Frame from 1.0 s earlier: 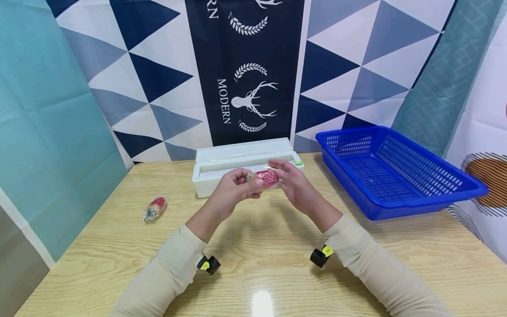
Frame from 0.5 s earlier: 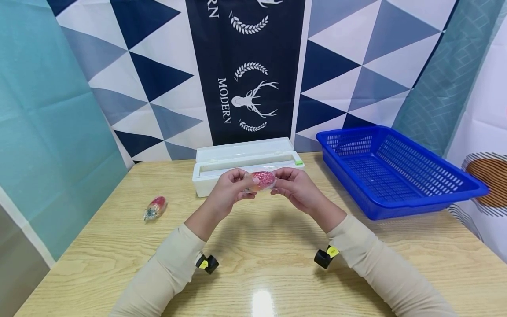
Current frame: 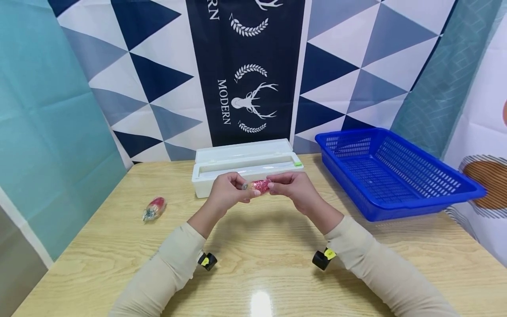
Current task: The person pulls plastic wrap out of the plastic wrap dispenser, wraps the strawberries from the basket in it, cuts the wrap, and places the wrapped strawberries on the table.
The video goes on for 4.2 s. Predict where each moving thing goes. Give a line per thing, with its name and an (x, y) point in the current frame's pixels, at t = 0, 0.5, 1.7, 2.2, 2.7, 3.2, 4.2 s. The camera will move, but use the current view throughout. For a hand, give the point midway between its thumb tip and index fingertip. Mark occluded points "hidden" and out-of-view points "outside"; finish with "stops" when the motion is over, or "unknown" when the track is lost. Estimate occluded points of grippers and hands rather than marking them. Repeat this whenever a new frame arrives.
plastic-wrapped red strawberry: (257, 187) (254, 189) (250, 195) (234, 199) (213, 205) (191, 204) hidden
left hand: (261, 189) (259, 191) (260, 199) (246, 201) (226, 207) (204, 207) unknown
right hand: (276, 181) (275, 185) (275, 191) (278, 198) (282, 201) (282, 204) unknown

